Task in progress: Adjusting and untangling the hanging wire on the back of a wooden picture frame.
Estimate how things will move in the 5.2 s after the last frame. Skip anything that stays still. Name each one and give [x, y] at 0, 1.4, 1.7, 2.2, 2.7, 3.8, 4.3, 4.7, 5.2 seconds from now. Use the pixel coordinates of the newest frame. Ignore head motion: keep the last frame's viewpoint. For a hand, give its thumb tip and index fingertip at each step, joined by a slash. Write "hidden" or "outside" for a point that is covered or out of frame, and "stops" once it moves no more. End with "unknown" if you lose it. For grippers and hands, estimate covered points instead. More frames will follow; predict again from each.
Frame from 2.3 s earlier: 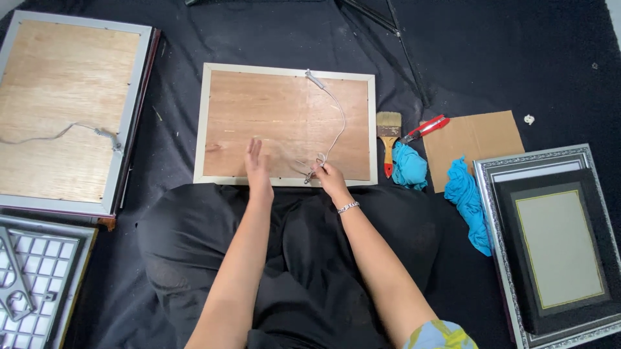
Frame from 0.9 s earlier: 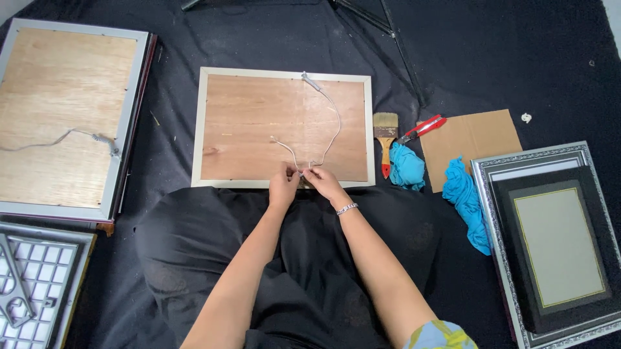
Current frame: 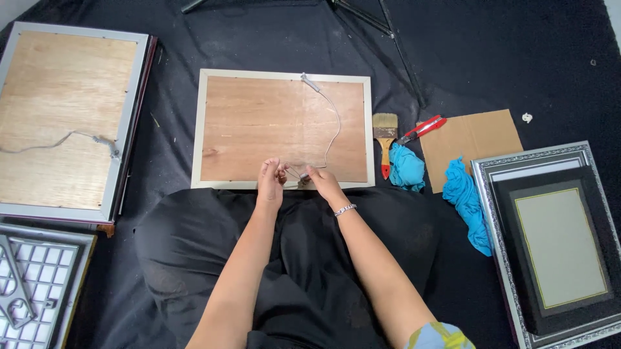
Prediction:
white hanging cord: [326, 155] [326, 153] [324, 156] [324, 156] [322, 152] [326, 153] [328, 152] [336, 153] [340, 156]
left hand: [277, 156]/[276, 161] [300, 177]/[298, 175] [296, 176]/[296, 174] [295, 176]/[292, 170] [298, 177]/[295, 165] [299, 180]/[295, 177] [304, 178]/[301, 174] [298, 176]/[297, 170] [272, 161]/[261, 136]
right hand: [305, 165]/[307, 169] [312, 165]/[310, 167] [318, 163]/[313, 166] [368, 149]/[352, 150] [360, 144]/[341, 149] [313, 172]/[318, 176] [307, 176]/[311, 173] [308, 172]/[310, 174] [312, 169]/[311, 172]

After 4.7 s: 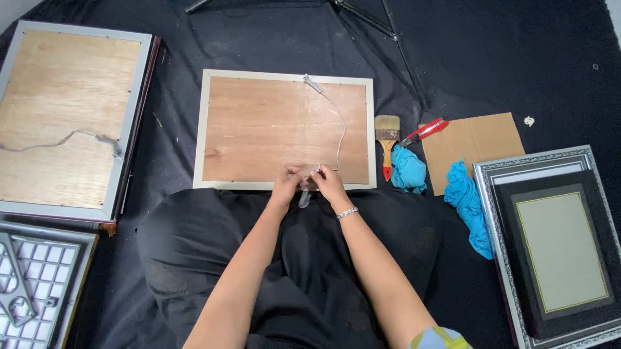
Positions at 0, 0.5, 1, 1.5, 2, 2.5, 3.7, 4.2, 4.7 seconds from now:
left hand: [301, 175]/[300, 169] [275, 160]/[264, 135] [308, 187]/[304, 179] [307, 180]/[305, 175] [305, 179]/[302, 172] [309, 185]/[308, 180] [303, 179]/[306, 173] [304, 177]/[303, 170] [311, 183]/[310, 177]
right hand: [310, 171]/[312, 174] [314, 169]/[313, 172] [308, 169]/[310, 170] [309, 181]/[306, 173] [322, 163]/[322, 169] [342, 146]/[334, 141] [312, 174]/[309, 160] [308, 176]/[311, 180] [350, 148]/[347, 152]

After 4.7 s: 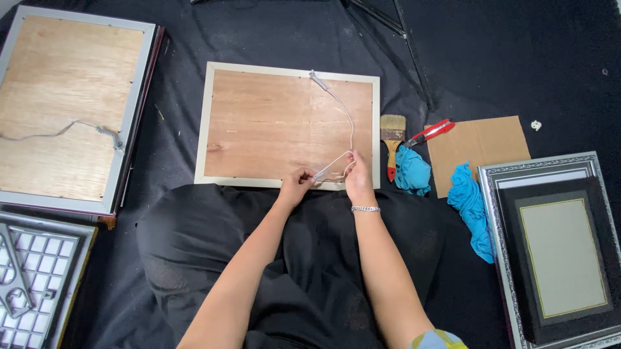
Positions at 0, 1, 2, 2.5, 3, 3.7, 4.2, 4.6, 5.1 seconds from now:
white hanging cord: [348, 150] [341, 152] [348, 151] [349, 148] [350, 147] [343, 155] [335, 154] [338, 154] [346, 149]
left hand: [315, 182]/[314, 175] [313, 177]/[313, 170] [314, 178]/[312, 172] [313, 179]/[308, 168] [314, 179]/[314, 170] [317, 177]/[315, 172] [303, 171]/[298, 168] [306, 172]/[303, 167] [318, 183]/[317, 176]
right hand: [356, 147]/[353, 151] [315, 170]/[316, 165] [355, 149]/[346, 159] [343, 151]/[343, 151] [336, 156]/[338, 154] [316, 178]/[309, 171] [318, 164]/[323, 164] [327, 168]/[331, 167] [309, 158]/[302, 152]

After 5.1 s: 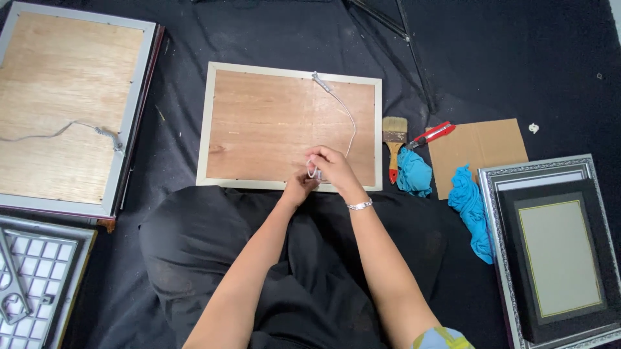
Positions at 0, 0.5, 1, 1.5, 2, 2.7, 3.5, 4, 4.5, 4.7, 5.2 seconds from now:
left hand: [319, 183]/[318, 177] [319, 180]/[310, 171] [319, 179]/[315, 173] [322, 189]/[320, 182] [307, 172]/[301, 167] [318, 185]/[317, 175] [313, 175]/[313, 172] [313, 174]/[313, 172] [308, 172]/[306, 168] stops
right hand: [311, 159]/[305, 153] [319, 160]/[313, 148] [324, 171]/[321, 164] [314, 175]/[304, 162] [316, 171]/[319, 170] [333, 157]/[334, 149] [319, 175]/[315, 161] [321, 171]/[317, 166] [318, 172]/[321, 158] [323, 171]/[325, 169] [317, 173]/[324, 168]

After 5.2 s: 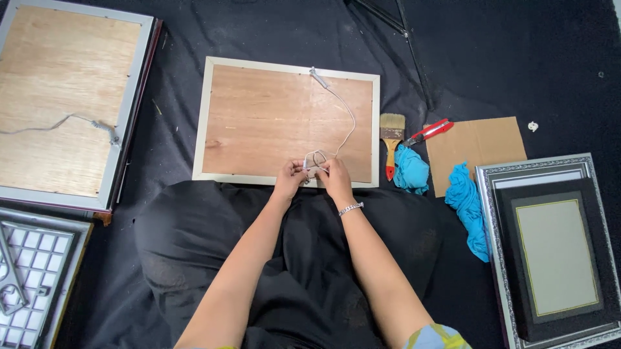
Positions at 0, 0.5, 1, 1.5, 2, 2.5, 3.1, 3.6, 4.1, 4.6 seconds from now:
white hanging cord: [338, 151] [336, 151] [349, 144] [351, 151] [346, 152] [345, 151] [340, 149] [337, 151] [349, 151] [349, 149]
left hand: [308, 171]/[306, 163] [307, 171]/[304, 163] [318, 180]/[317, 174] [315, 172]/[315, 170] [311, 171]/[311, 168] [317, 175]/[316, 170] [322, 182]/[320, 178] [305, 170]/[303, 165] [318, 186]/[317, 180] [319, 182]/[318, 176]
right hand: [317, 171]/[324, 166] [317, 174]/[320, 173] [306, 151]/[311, 150] [328, 165]/[329, 167] [311, 169]/[314, 166] [318, 167]/[315, 164] [320, 173]/[318, 149] [321, 168]/[319, 167] [326, 161]/[323, 161] [327, 158]/[331, 139]

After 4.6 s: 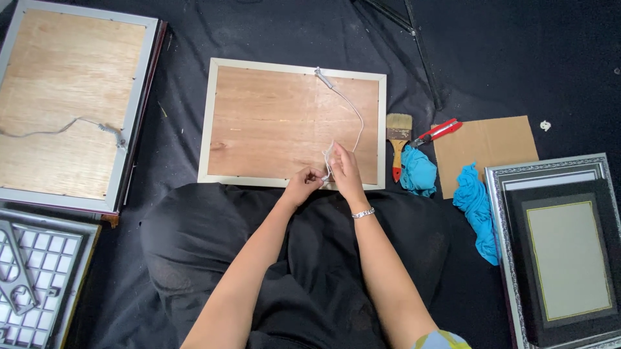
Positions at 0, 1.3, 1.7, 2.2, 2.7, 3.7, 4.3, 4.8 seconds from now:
white hanging cord: [353, 150] [350, 154] [343, 153] [345, 153] [348, 150] [340, 150] [346, 150] [341, 150]
left hand: [323, 183]/[322, 177] [318, 174]/[312, 172] [310, 167]/[310, 171] [320, 181]/[323, 177] [326, 193]/[326, 183] [314, 175]/[309, 167] [319, 176]/[315, 170] [319, 182]/[313, 168]
right hand: [330, 160]/[334, 141] [324, 165]/[324, 174] [317, 169]/[316, 166] [324, 174]/[312, 161] [320, 173]/[315, 164] [324, 170]/[325, 164] [336, 166]/[333, 160] [337, 160]/[345, 141]

